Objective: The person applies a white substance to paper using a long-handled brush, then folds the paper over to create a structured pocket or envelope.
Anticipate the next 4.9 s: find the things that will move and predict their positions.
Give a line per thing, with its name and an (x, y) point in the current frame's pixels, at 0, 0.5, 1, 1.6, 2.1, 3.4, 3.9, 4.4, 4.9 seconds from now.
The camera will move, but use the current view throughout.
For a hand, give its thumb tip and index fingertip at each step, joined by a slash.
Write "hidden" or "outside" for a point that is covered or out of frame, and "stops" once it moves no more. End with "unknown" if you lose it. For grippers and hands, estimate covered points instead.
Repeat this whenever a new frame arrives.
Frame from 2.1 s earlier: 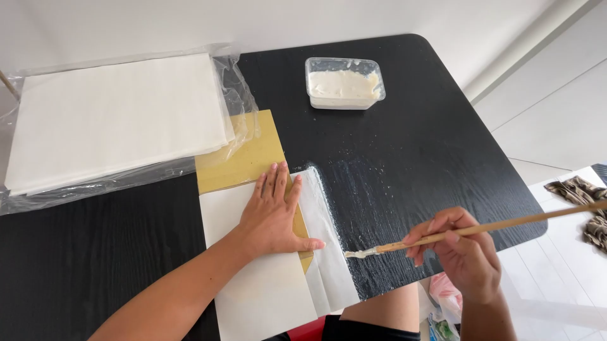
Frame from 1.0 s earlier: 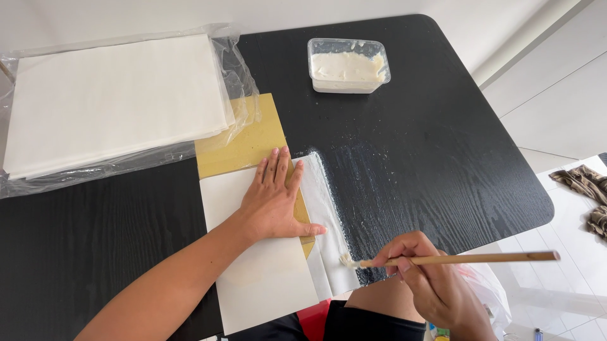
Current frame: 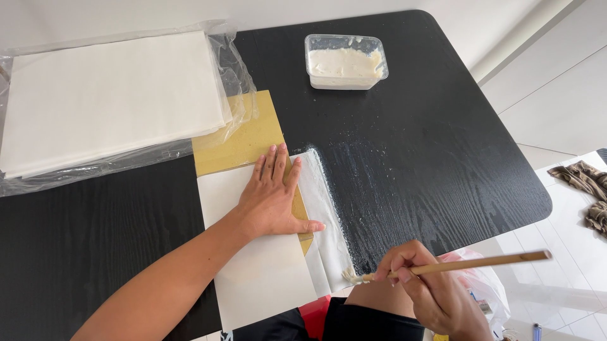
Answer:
long-handled wooden brush: (448, 266) (451, 266) (486, 279) (436, 243) (455, 239) (495, 239) (446, 248) (459, 220) (400, 170)
left hand: (324, 229)/(298, 156) (325, 229)/(299, 157) (325, 229)/(298, 156) (327, 227)/(301, 154) (330, 230)/(304, 153) (322, 201)/(306, 155) stops
right hand: (402, 265)/(391, 273) (398, 258)/(388, 260) (440, 283)/(431, 289) (401, 249)/(383, 260) (404, 218)/(384, 225) (437, 246)/(418, 251) (408, 254)/(391, 267) (407, 203)/(391, 203) (361, 159)/(353, 170)

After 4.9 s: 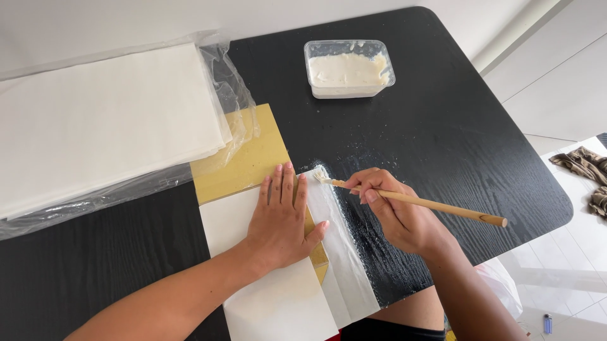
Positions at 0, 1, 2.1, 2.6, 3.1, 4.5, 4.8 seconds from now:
long-handled wooden brush: (412, 200) (429, 253) (451, 180) (424, 158) (399, 160) (414, 163) (399, 157)
left hand: (325, 224)/(302, 181) (322, 220)/(304, 176) (320, 225)/(301, 182) (320, 225)/(301, 183) (320, 225)/(301, 183) (334, 243)/(300, 181) (333, 242)/(300, 180)
right hand: (368, 188)/(361, 199) (407, 270)/(395, 287) (397, 181)/(384, 182) (380, 172)/(370, 176) (365, 173)/(355, 175) (358, 164)/(351, 174) (357, 177)/(351, 196)

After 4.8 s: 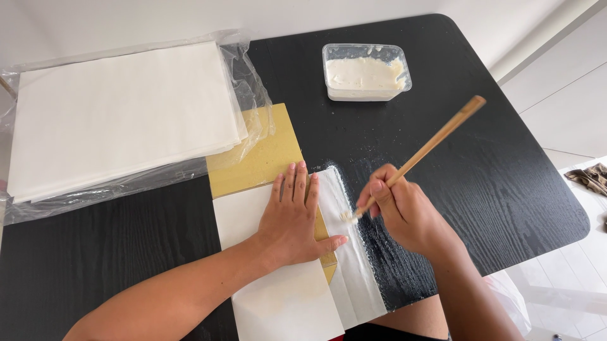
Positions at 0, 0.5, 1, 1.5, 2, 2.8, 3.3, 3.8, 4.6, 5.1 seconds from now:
long-handled wooden brush: (415, 159) (441, 168) (415, 165) (445, 181) (477, 212) (447, 195) (430, 232) (502, 255) (513, 313) (508, 288)
left hand: (344, 241)/(314, 178) (345, 242)/(313, 180) (344, 243)/(314, 179) (337, 233)/(315, 179) (332, 220)/(317, 175) stops
right hand: (373, 176)/(365, 195) (384, 161)/(374, 169) (380, 181)/(370, 206) (392, 184)/(380, 199) (426, 211)/(414, 222) (396, 204)/(382, 222) (401, 254)/(391, 284) (443, 287)/(422, 280) (428, 319)/(424, 327) (405, 252)/(403, 255)

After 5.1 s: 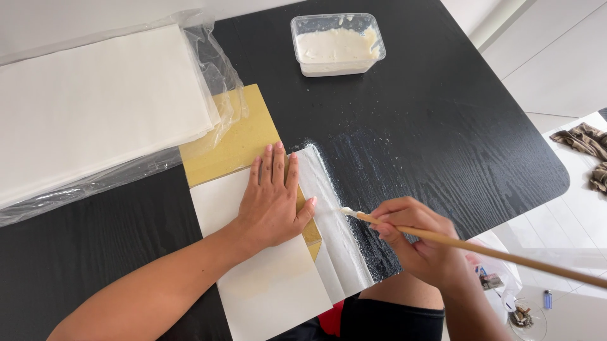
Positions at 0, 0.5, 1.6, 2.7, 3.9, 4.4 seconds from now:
long-handled wooden brush: (477, 249) (477, 262) (423, 18) (393, 84) stops
left hand: (313, 199)/(294, 154) (313, 200)/(292, 154) (319, 199)/(292, 152) (318, 200)/(290, 153) (294, 194)/(261, 155) (272, 229)/(241, 176)
right hand: (381, 224)/(380, 228) (392, 271)/(399, 285) (387, 13)/(385, 18) (370, 78)/(391, 40) (391, 127)/(420, 130) (350, 120)/(368, 143)

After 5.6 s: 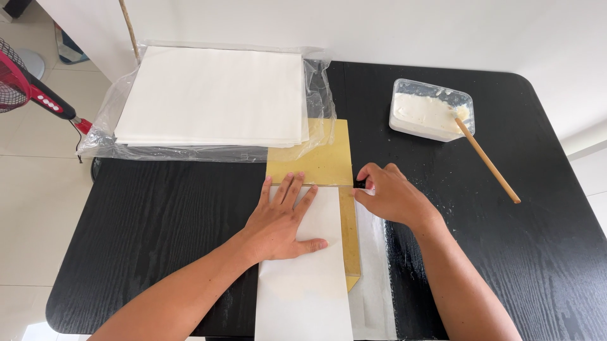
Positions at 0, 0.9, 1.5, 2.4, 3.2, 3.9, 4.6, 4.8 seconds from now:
folded white paper sheet: (322, 265) (324, 264) (322, 263) (307, 263) (307, 263) stops
left hand: (327, 242)/(315, 191) (327, 243)/(314, 190) (328, 241)/(322, 194) (326, 243)/(321, 196) (329, 248)/(326, 194) (329, 244)/(331, 198) (331, 238)/(341, 217) (330, 240)/(340, 219)
right hand: (352, 193)/(358, 183) (353, 200)/(364, 200) (370, 209)/(361, 188) (356, 226)/(353, 208) (336, 205)/(350, 204) (342, 205)/(348, 203) (336, 309)/(342, 246) (334, 334)/(343, 261)

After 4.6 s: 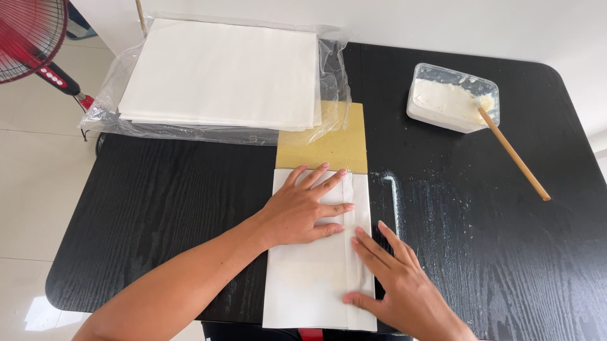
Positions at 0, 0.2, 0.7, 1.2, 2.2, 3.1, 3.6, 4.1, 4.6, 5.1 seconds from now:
folded white paper sheet: (321, 248) (321, 248) (321, 248) (321, 248) (328, 241) (335, 238) (327, 232) (322, 229) (325, 229) (327, 231)
left hand: (342, 229)/(353, 208) (341, 230)/(352, 209) (340, 229)/(352, 207) (341, 231)/(352, 208) (333, 323)/(324, 261) (312, 253)/(320, 237) (320, 230)/(311, 211) (332, 223)/(326, 227) (309, 240)/(316, 214) (314, 239)/(326, 213)
right hand: (345, 300)/(354, 237) (341, 324)/(353, 252) (363, 270)/(354, 236) (365, 282)/(365, 227) (361, 301)/(353, 259) (350, 293)/(366, 236) (354, 250)/(358, 230) (347, 249)/(354, 250) (352, 251)/(338, 222) (342, 248)/(336, 213)

